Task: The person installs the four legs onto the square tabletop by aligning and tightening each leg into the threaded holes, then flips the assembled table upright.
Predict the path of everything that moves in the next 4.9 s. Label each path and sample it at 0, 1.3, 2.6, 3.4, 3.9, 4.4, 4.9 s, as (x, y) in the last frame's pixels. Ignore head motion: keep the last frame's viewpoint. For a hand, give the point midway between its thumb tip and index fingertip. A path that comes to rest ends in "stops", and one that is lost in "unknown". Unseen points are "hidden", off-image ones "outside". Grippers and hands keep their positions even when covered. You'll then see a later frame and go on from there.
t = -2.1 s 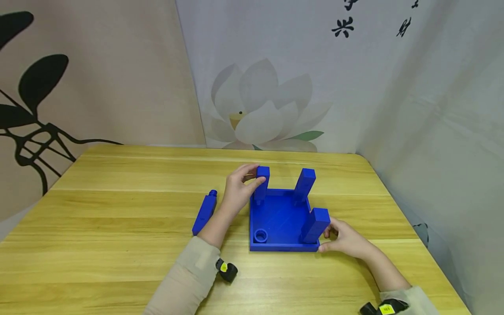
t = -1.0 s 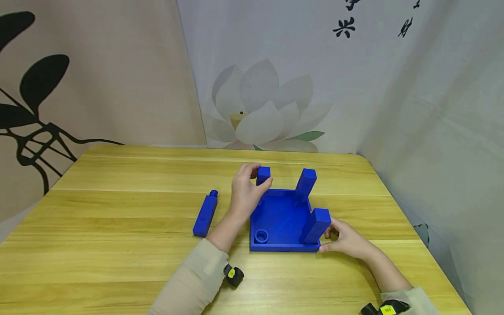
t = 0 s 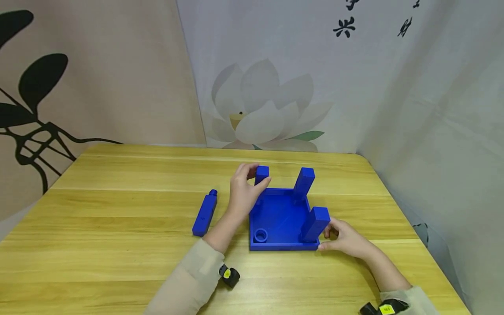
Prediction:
left hand: (261, 171) (256, 212) unknown
right hand: (314, 239) (314, 239) (314, 239) (306, 234) (306, 230) (311, 212) (305, 203)

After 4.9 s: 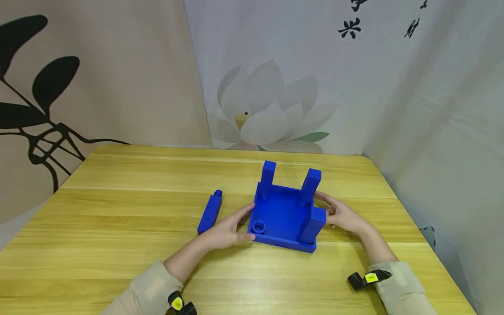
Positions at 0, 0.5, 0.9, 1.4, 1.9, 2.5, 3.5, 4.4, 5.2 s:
blue table leg: (267, 179) (271, 178) (277, 174) (286, 172) (294, 174) (303, 185) (308, 184) stops
left hand: (251, 218) (250, 217) (250, 213) (247, 206) (245, 201) (246, 197) (253, 198) (245, 193) (221, 201)
right hand: (310, 204) (313, 205) (315, 205) (319, 210) (322, 220) (323, 240) stops

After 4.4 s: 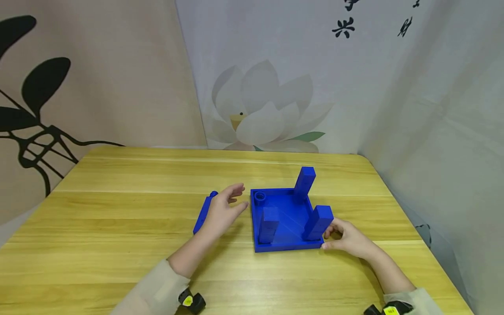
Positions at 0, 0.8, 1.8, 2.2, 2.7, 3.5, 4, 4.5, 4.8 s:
blue table leg: (203, 213) (203, 213) (207, 213) (208, 212) (209, 212) (212, 205) (219, 200) (231, 187) (234, 182)
left hand: (241, 193) (217, 202) (205, 214) (204, 215) (203, 215) (204, 206) (208, 194) (221, 180) (226, 171)

